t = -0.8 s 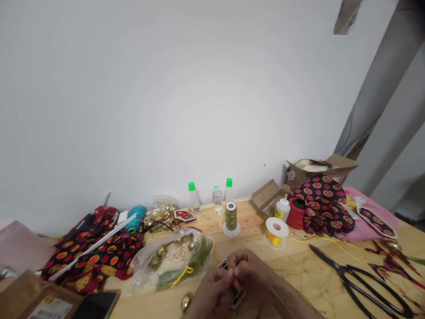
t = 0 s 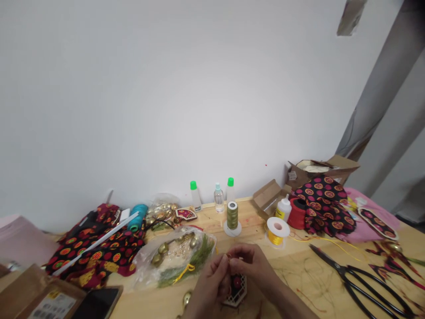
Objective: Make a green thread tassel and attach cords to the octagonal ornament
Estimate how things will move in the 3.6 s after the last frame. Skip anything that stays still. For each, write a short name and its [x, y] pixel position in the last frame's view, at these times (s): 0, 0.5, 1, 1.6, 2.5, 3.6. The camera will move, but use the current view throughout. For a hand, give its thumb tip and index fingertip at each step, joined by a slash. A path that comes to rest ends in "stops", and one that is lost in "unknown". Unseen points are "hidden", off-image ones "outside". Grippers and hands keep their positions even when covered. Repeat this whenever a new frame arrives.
left hand: [229, 257]/[227, 274] [230, 256]/[227, 274] [229, 257]/[235, 262] [232, 262]/[234, 262] [233, 259]/[238, 266] [223, 262]/[230, 267]
right hand: [230, 264]/[227, 260] [230, 257]/[226, 260] [231, 254]/[227, 260] [231, 256]/[226, 259] [233, 255]/[227, 257] [228, 264]/[229, 268]

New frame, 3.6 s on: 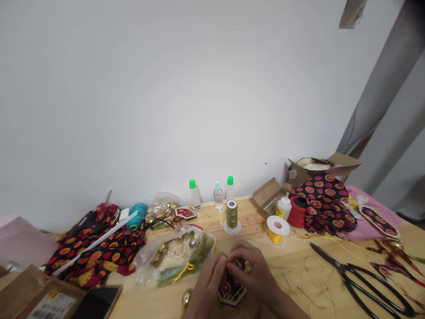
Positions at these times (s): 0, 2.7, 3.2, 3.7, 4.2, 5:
left hand: [223, 261]/[229, 267] [223, 268]/[223, 261] [224, 260]/[230, 275] [226, 264]/[231, 270] [225, 255]/[222, 280] [229, 254]/[226, 272]

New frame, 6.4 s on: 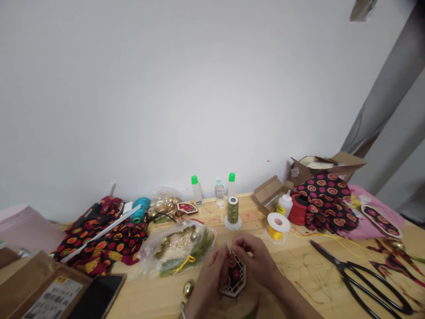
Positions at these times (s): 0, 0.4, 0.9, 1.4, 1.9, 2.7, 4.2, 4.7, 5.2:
left hand: [227, 246]/[229, 264] [228, 251]/[231, 264] [226, 257]/[234, 265] [224, 256]/[234, 267] [226, 256]/[232, 273] [228, 254]/[237, 263] [225, 256]/[235, 269] [226, 259]/[236, 262] unknown
right hand: [233, 246]/[235, 255] [232, 251]/[230, 255] [234, 253]/[229, 258] [233, 254]/[231, 263] [234, 255]/[231, 264] [234, 253]/[228, 260] [234, 258]/[226, 261] stops

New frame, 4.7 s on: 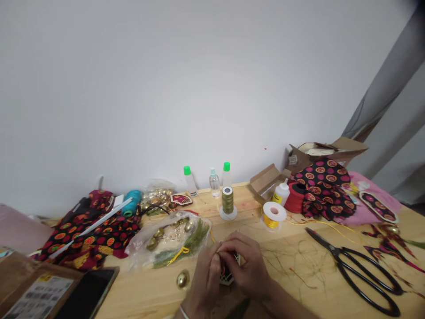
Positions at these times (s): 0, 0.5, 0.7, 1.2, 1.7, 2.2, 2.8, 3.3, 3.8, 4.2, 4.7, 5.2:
right hand: [225, 251]/[219, 256] [224, 249]/[219, 253] [222, 249]/[222, 252] [222, 247]/[223, 255] [223, 247]/[225, 253] [224, 248]/[225, 253] [223, 246]/[227, 252] [221, 247]/[222, 251] [221, 248]/[223, 253] [221, 246]/[221, 253] [221, 247]/[222, 253] [221, 246]/[220, 244]

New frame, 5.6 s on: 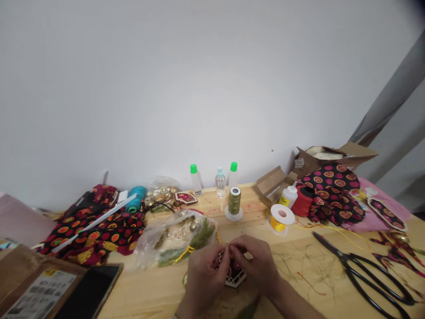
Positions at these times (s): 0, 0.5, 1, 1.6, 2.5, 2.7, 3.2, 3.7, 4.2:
thin strand of green thread: hidden hidden [237, 237] [250, 232] [279, 266] [293, 268] [264, 250] [271, 252] [270, 234]
left hand: [227, 250]/[231, 252] [234, 248]/[235, 245] [212, 229]/[223, 236] [214, 239]/[218, 231] unknown
right hand: [232, 248]/[227, 250] [230, 240]/[230, 243] [257, 241]/[254, 245] [281, 239]/[274, 242] [380, 315]/outside outside [335, 271]/[329, 271] [345, 272]/[339, 271] [332, 232]/[331, 235]

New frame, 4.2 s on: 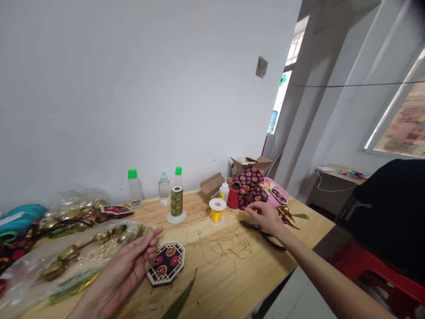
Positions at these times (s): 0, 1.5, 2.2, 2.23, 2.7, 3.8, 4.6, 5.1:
octagonal wooden ornament with patterned fabric: [166, 262] [166, 262] [166, 262] [166, 262] [166, 262] [166, 262] [171, 262] [177, 251]
thin strand of green thread: [205, 222] [244, 143] [203, 250] [199, 267] hidden hidden hidden hidden
left hand: [152, 239]/[160, 230] [149, 239]/[154, 233] [182, 251]/[188, 263] [190, 254]/[195, 274] [194, 258]/[194, 284] [183, 255]/[173, 285] [171, 284]/[176, 265] [172, 267]/[179, 258]

